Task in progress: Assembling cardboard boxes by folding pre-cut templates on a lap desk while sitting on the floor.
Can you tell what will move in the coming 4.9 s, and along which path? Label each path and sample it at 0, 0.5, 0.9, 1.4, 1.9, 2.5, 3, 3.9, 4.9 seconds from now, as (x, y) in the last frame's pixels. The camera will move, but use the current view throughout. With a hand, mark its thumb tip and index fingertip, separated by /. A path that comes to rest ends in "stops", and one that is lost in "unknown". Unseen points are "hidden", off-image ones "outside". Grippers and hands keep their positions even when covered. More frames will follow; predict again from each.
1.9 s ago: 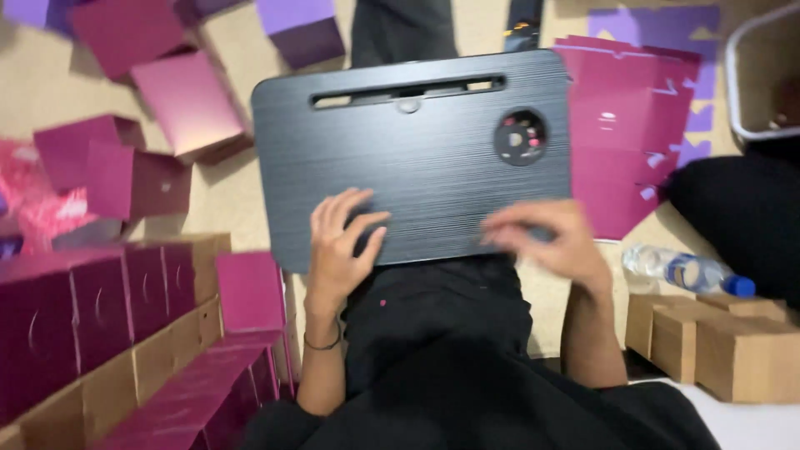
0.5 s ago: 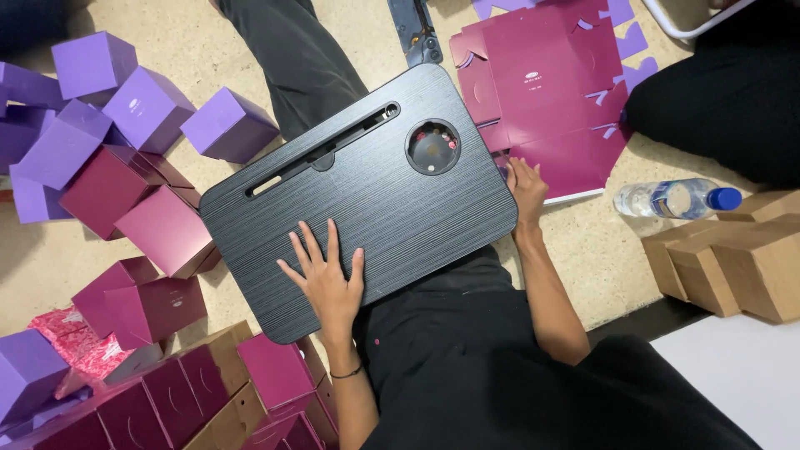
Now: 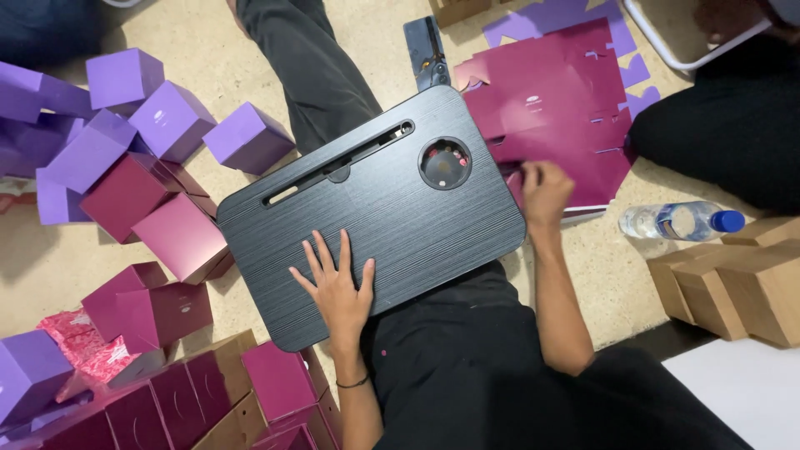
magenta die-cut cardboard box template: (548, 115) (592, 73) (351, 197) (268, 266) (274, 259) (271, 255) (282, 250) (297, 239) (232, 280)
left hand: (373, 260)/(346, 231) (365, 268)/(352, 239) (334, 265)/(312, 241) (254, 316)/(236, 300) (303, 305)/(267, 266) (321, 253)/(267, 233) (313, 255)/(263, 232) (370, 279)/(348, 247) (337, 274)/(311, 254)
right hand: (523, 160)/(526, 166) (628, 170)/(649, 154) (398, 281)/(403, 279) (339, 358)/(328, 331) (347, 295)/(326, 264) (346, 295)/(325, 264) (349, 296)/(330, 258) (438, 218)/(470, 170) (362, 312)/(346, 272)

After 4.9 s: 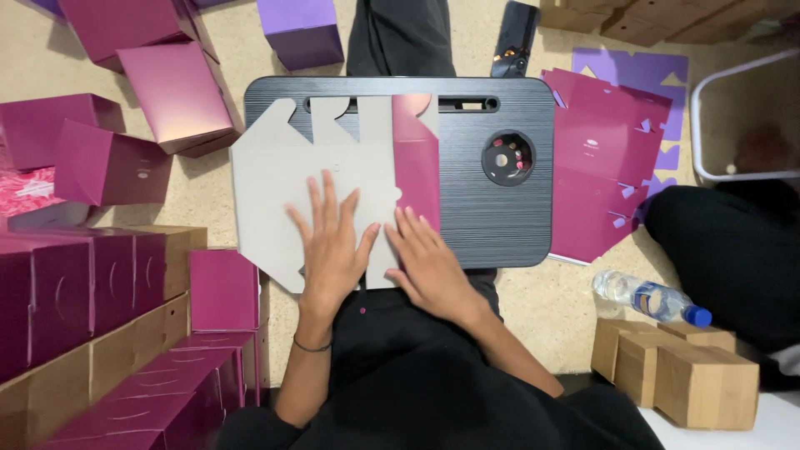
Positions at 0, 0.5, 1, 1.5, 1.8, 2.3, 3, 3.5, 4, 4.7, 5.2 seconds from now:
magenta die-cut cardboard box template: (356, 194) (347, 197) (349, 195) (349, 197) (345, 197) (342, 201) (373, 196) (378, 199) (378, 193) (384, 195) (383, 187)
left hand: (378, 224)/(358, 192) (409, 229)/(410, 194) (409, 230)/(408, 197) (407, 229)/(406, 195) (403, 227)/(404, 194) (315, 223)/(292, 197) (320, 286)/(325, 192) (388, 235)/(387, 195) (375, 193)/(356, 148) (383, 202)/(354, 149) (396, 246)/(362, 182)
right hand: (384, 272)/(385, 226) (447, 222)/(445, 218) (429, 156)/(426, 155) (428, 164)/(437, 166) (432, 208)/(439, 214) (415, 233)/(421, 205) (395, 225)/(397, 183) (387, 230)/(390, 183) (389, 223)/(393, 180) (391, 222)/(398, 179) (413, 211)/(413, 172)

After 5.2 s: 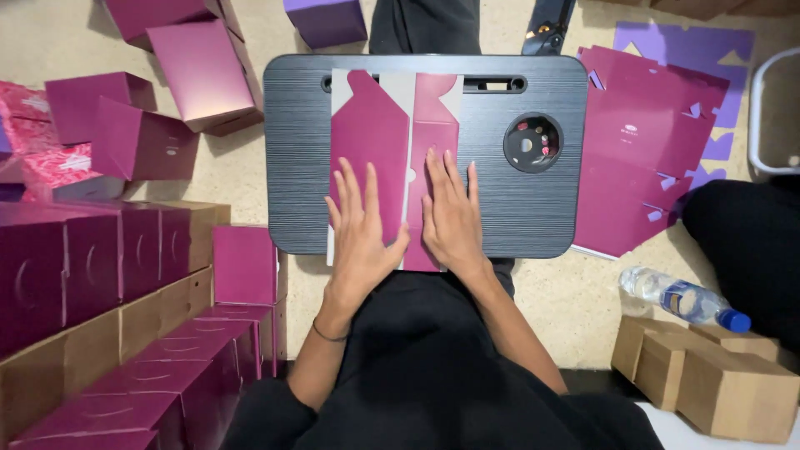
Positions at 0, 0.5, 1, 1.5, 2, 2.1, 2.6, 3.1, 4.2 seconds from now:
magenta die-cut cardboard box template: (394, 170) (362, 171) (404, 172) (433, 167) (438, 172) (439, 170) (437, 174) (385, 178) (339, 161)
left hand: (405, 231)/(371, 164) (261, 219)/(265, 204) (389, 244)/(389, 184) (434, 222)/(420, 174) (417, 205)/(404, 169) (423, 209)/(405, 167) (434, 214)/(404, 157) (248, 237)/(245, 179) (363, 214)/(361, 177)
right hand: (424, 195)/(425, 155) (418, 198)/(415, 162) (444, 190)/(432, 156) (497, 181)/(515, 146) (477, 184)/(513, 140) (478, 185)/(512, 141) (481, 184)/(514, 142) (399, 273)/(382, 186) (441, 257)/(436, 213)

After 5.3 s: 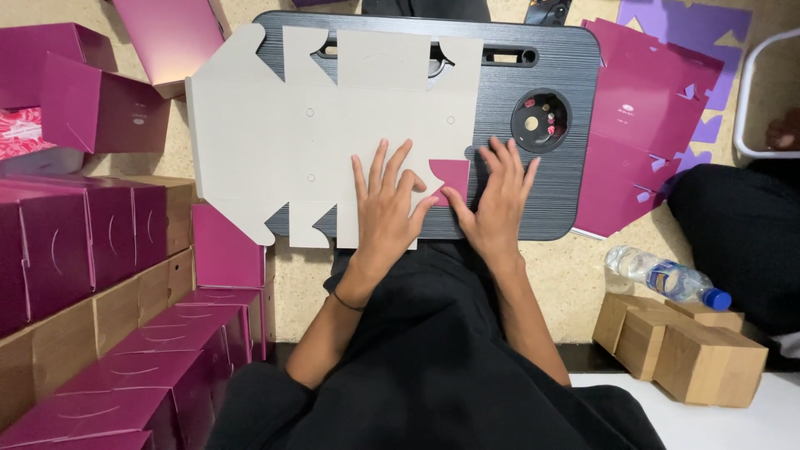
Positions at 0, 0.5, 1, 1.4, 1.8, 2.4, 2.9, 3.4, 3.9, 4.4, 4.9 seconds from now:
magenta die-cut cardboard box template: (335, 140) (346, 140) (359, 145) (355, 141) (353, 139) (390, 131) (458, 123) (456, 130) (455, 130) (480, 127) (491, 130)
left hand: (438, 199)/(421, 191) (452, 263)/(441, 193) (421, 238)/(426, 210) (404, 184)/(381, 163) (405, 193)/(386, 164) (399, 180)/(403, 156) (451, 202)/(451, 151) (418, 241)/(424, 197) (424, 184)/(394, 143) (422, 240)/(413, 185) (417, 259)/(430, 216)
right hand: (441, 186)/(480, 149) (454, 183)/(484, 154) (486, 183)/(481, 181) (437, 191)/(475, 176) (420, 192)/(448, 181) (458, 187)/(480, 186) (494, 177)/(490, 175) (472, 193)/(462, 190) (427, 192)/(463, 158) (461, 192)/(480, 173) (476, 206)/(458, 196)

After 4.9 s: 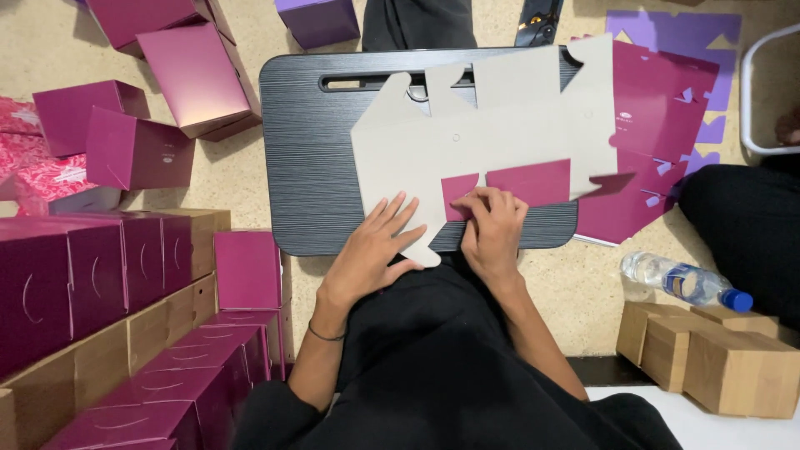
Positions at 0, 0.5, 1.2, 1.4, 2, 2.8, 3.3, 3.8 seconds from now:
magenta die-cut cardboard box template: (482, 145) (479, 140) (478, 139) (477, 140) (427, 201) (541, 115) (495, 154) (500, 162)
left hand: (421, 271)/(431, 229) (417, 204)/(382, 167) (387, 216)/(349, 177) (379, 217)/(344, 181) (284, 221)/(292, 230) (394, 232)/(411, 218) (405, 223)/(410, 220) (402, 216)/(388, 216)
right hand: (475, 217)/(456, 208) (437, 216)/(452, 203) (430, 212)/(452, 203) (430, 212)/(453, 203) (488, 226)/(539, 170) (535, 179)/(553, 167) (441, 268)/(440, 288) (425, 217)/(425, 207)

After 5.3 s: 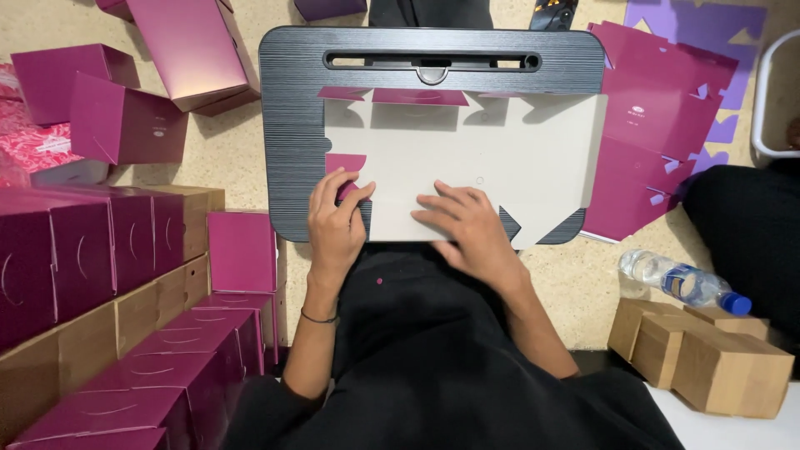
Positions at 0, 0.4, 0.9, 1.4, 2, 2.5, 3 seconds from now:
magenta die-cut cardboard box template: (460, 165) (462, 156) (440, 154) (415, 161) (390, 152) (381, 150) (382, 152)
left hand: (350, 197)/(374, 188) (402, 190)/(368, 165) (365, 185)/(348, 165) (397, 214)/(405, 198) (390, 189)/(382, 187) (429, 217)/(406, 198) (432, 205)/(401, 198)
right hand: (434, 241)/(414, 218) (429, 183)/(465, 147) (442, 215)/(460, 171) (452, 230)/(449, 222) (446, 242)/(452, 213) (459, 212)/(470, 213) (459, 202)/(511, 163)

